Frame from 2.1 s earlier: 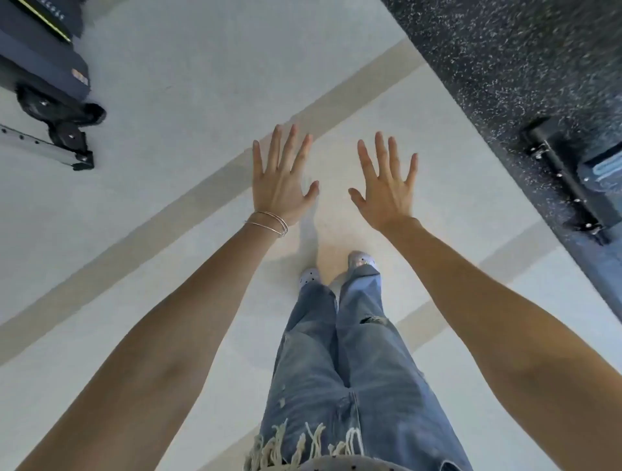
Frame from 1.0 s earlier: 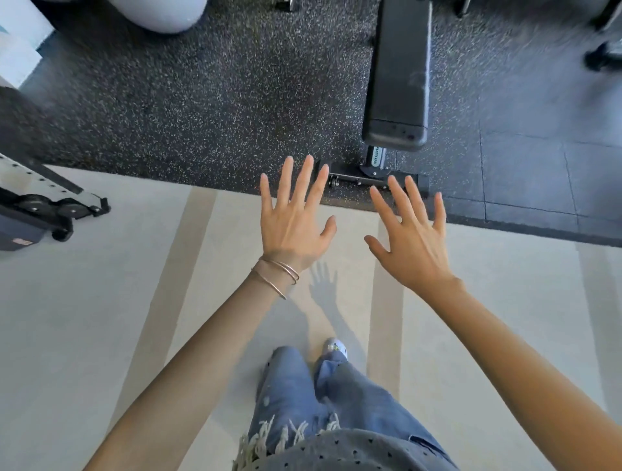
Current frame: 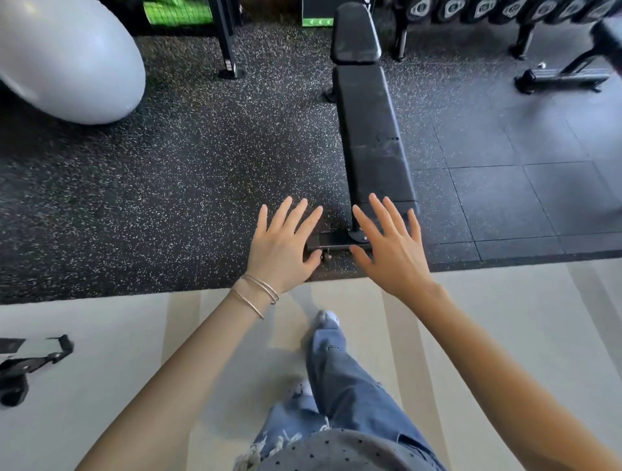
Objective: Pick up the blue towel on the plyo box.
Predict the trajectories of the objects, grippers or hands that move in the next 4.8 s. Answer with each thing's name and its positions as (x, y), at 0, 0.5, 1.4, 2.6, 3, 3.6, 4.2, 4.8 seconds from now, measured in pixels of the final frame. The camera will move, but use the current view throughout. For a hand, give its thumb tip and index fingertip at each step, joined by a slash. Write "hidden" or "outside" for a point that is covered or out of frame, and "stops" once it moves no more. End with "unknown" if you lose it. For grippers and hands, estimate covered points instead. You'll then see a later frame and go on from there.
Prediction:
left hand: (317, 248)/(317, 205) (317, 118)/(311, 86) outside outside outside outside outside outside
right hand: (354, 246)/(359, 206) (339, 115)/(341, 88) outside outside outside outside outside outside

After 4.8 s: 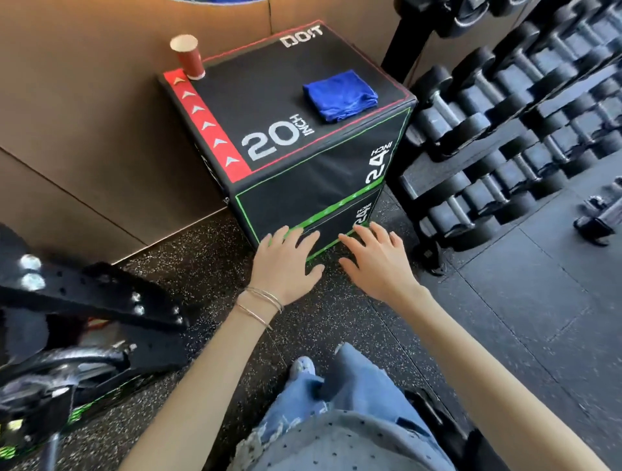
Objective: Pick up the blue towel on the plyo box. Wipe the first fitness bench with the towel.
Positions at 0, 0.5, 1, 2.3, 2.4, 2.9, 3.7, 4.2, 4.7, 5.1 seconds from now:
blue towel: (340, 96) (340, 96) (340, 96) (351, 114) (363, 123) (434, 232) outside outside (517, 460) outside
left hand: (321, 262)/(315, 227) (331, 165)/(326, 141) (332, 114)/(324, 92) (318, 109)/(325, 88) (330, 111)/(340, 90) (404, 191)/(439, 182) (497, 390)/(550, 405) (546, 425)/(588, 437) (512, 427)/(540, 426) (527, 453)/(557, 447)
right hand: (341, 255)/(342, 229) (344, 158)/(344, 139) (335, 102)/(334, 81) (348, 112)/(343, 109) (358, 121)/(356, 117) (424, 227)/(440, 228) (489, 457)/outside (542, 463)/outside (508, 434)/(520, 443) outside

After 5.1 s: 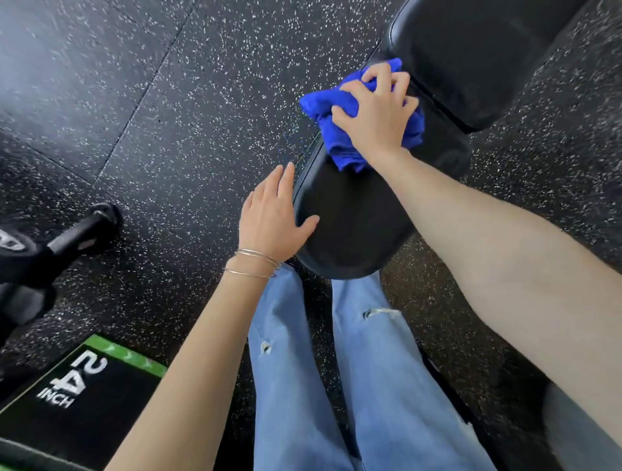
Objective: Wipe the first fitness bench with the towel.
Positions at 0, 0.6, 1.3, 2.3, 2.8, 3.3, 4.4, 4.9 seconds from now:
blue towel: (363, 115) (367, 111) (407, 101) (436, 180) (364, 258) (329, 214) (411, 163) (385, 96)
left hand: (315, 214)/(287, 158) (334, 178)/(305, 127) (367, 167)/(345, 107) (327, 194)/(318, 140) (309, 213)/(308, 165) (272, 201)/(268, 170) (340, 188)/(311, 150) (349, 181)/(312, 135)
right hand: (340, 110)/(344, 101) (336, 111)/(342, 100) (393, 92)/(399, 79) (435, 166)/(445, 166) (357, 253)/(367, 251) (306, 201)/(319, 196) (397, 152)/(407, 144) (369, 87)/(371, 75)

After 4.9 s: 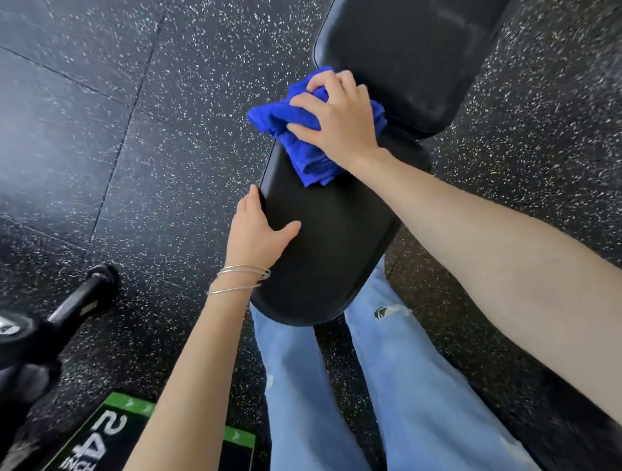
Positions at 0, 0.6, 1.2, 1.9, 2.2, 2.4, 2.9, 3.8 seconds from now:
blue towel: (317, 124) (410, 175) (417, 170) (418, 97) (379, 64) (334, 32) (389, 55) (432, 87)
left hand: (296, 220)/(250, 180) (317, 181)/(264, 145) (318, 179)/(273, 140) (321, 153)/(269, 123) (336, 109)/(281, 83) (343, 105)/(285, 80) (348, 110)/(285, 86) (343, 67)/(302, 47)
right hand: (295, 121)/(298, 106) (396, 172)/(401, 161) (409, 167)/(414, 152) (396, 108)/(390, 91) (356, 79)/(353, 67) (302, 22)/(305, 15) (363, 75)/(362, 59) (406, 97)/(408, 85)

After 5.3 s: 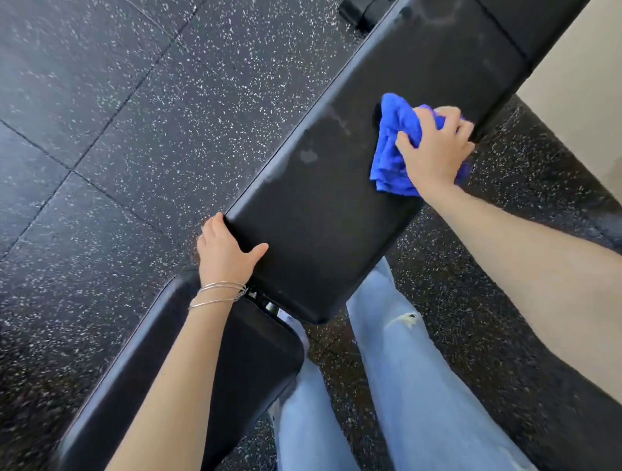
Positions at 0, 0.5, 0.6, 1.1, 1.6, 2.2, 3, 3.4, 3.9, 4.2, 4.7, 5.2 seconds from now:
blue towel: (413, 146) (345, 172) (347, 155) (301, 154) (313, 150) (399, 49) (447, 104) (388, 189) (390, 142) (365, 204) (404, 119) (469, 106)
left hand: (263, 244)/(218, 213) (260, 247)/(216, 212) (260, 249)/(217, 212) (254, 253)/(213, 214) (268, 232)/(223, 199) (317, 174)/(270, 141) (341, 159)/(286, 121) (323, 169)/(290, 128) (280, 198)/(258, 163) (271, 201)/(255, 170) (287, 189)/(267, 162) (333, 141)/(306, 109)
right hand: (404, 134)/(417, 116) (339, 179)/(324, 170) (330, 161)/(323, 145) (285, 163)/(284, 147) (299, 169)/(292, 154) (388, 41)/(382, 29) (430, 107)/(429, 89) (395, 197)/(372, 194) (361, 141)/(374, 114) (366, 222)/(345, 218) (384, 120)/(385, 98) (473, 121)/(449, 116)

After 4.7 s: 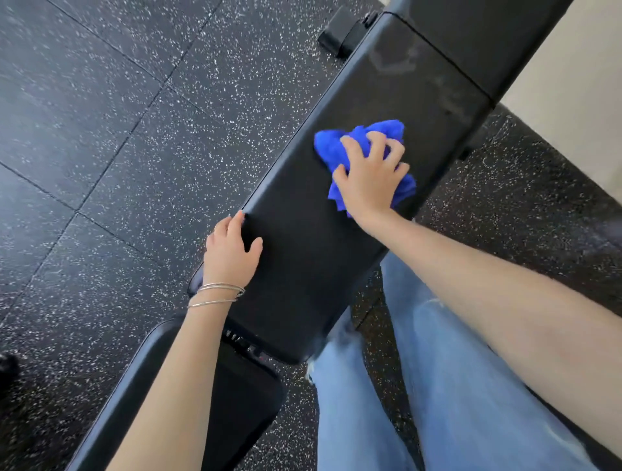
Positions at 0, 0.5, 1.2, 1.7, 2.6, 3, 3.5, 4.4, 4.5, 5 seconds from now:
blue towel: (365, 165) (430, 148) (464, 123) (417, 48) outside (380, 59) (458, 14) outside outside outside
left hand: (256, 239)/(237, 213) (299, 190)/(272, 161) (353, 125)/(311, 99) (355, 113)/(313, 100) (349, 120)/(308, 104) (356, 119)/(310, 99) (360, 113)/(319, 87) (408, 44)/(364, 21) (414, 35)/(371, 11) (423, 30)/(380, 1)
right hand: (346, 168)/(346, 147) (435, 162)/(412, 157) (469, 134)/(447, 134) (418, 56)/(399, 50) outside (386, 77)/(371, 70) (455, 12)/outside outside outside outside

